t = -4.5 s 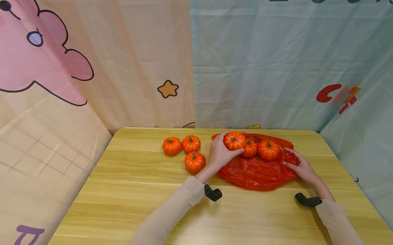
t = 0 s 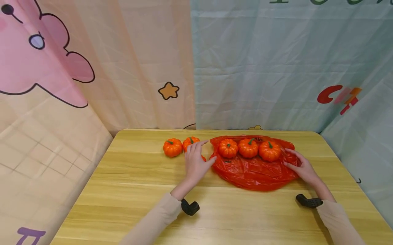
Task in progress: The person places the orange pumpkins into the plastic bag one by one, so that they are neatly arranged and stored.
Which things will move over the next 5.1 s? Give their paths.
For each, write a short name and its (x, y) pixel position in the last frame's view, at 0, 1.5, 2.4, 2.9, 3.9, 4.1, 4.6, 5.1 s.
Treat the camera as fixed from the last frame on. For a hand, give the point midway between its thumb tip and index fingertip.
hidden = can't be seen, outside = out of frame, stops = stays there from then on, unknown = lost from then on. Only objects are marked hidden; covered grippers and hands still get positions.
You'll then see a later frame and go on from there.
small orange pumpkin: hidden (196, 163) (196, 163) (196, 163) (195, 163) (195, 161) (206, 157) (224, 156)
left hand: (210, 150) (196, 163) (196, 163) (195, 162) (194, 162) (195, 161) (207, 156) (224, 155)

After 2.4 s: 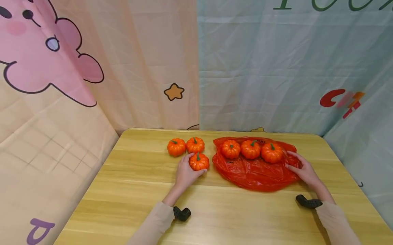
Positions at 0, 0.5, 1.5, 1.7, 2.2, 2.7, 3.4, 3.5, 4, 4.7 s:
small orange pumpkin: (199, 163) (199, 162) (198, 162) (199, 161) (209, 157) (226, 156) (245, 158) (248, 158) (260, 162) (273, 164)
left hand: (199, 162) (198, 161) (198, 162) (198, 160) (210, 156) (226, 155) (245, 157) (249, 158) (261, 161) (274, 165)

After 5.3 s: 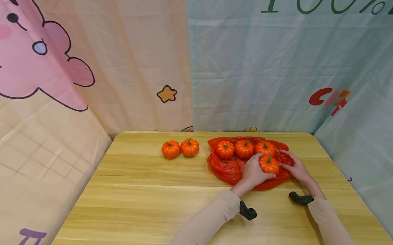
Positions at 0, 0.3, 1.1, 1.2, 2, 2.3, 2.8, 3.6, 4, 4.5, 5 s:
left hand: (270, 165) (270, 167) (269, 168) (269, 168) (264, 164) (255, 160) (234, 157) (196, 157) (178, 150) (166, 146) (168, 145)

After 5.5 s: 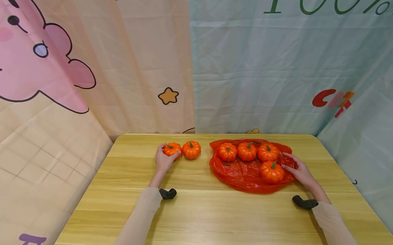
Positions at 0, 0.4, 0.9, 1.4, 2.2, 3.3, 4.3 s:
small orange pumpkin: (173, 150) (173, 151) (172, 153) (172, 154) (171, 154) (200, 156) (231, 159)
left hand: (171, 149) (170, 149) (171, 152) (171, 153) (169, 152) (200, 155) (233, 157)

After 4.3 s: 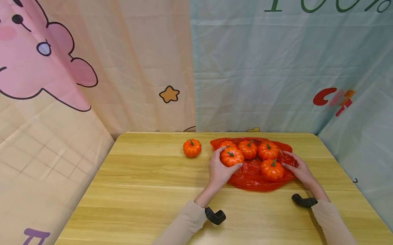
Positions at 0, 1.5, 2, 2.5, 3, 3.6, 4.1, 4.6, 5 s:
small orange pumpkin: (232, 157) (251, 162) (250, 164) stops
left hand: (233, 155) (253, 161) (251, 163) (249, 164) (251, 166) (249, 164) (242, 158) (226, 152) (212, 149)

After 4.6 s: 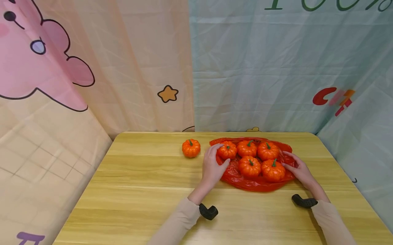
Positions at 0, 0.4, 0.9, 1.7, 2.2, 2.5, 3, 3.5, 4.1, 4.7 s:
left hand: (225, 152) (211, 150) (194, 143) (190, 146) (191, 146) (191, 146) (191, 147) (191, 147) (191, 148) (196, 145)

